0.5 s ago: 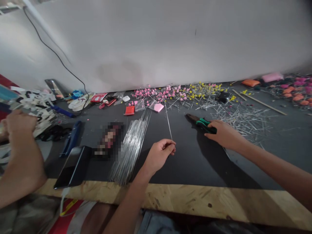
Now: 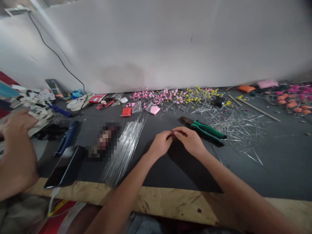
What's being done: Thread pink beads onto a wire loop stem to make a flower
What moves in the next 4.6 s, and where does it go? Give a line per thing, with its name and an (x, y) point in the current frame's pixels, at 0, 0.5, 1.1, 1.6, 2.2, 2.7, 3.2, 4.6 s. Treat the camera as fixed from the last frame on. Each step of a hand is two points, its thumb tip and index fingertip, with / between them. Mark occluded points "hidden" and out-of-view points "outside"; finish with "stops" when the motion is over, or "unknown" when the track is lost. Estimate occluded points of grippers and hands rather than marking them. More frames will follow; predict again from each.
thin silver wire stem: (174, 124) (184, 122) (186, 123) (186, 124) (187, 124) (188, 126) hidden hidden
left hand: (173, 139)/(178, 140) (173, 133)/(176, 132) (172, 135)/(171, 135) (173, 134)/(169, 135) (171, 132)/(172, 131) (172, 131)/(173, 130) (170, 130)/(171, 129) (173, 132)/(175, 132)
right hand: (176, 135)/(173, 130) (177, 127)/(175, 125) (176, 129)/(172, 128) (174, 131)/(171, 129) (176, 128)/(173, 127) (175, 130)/(171, 128) (181, 125)/(176, 127) (176, 131)/(177, 137)

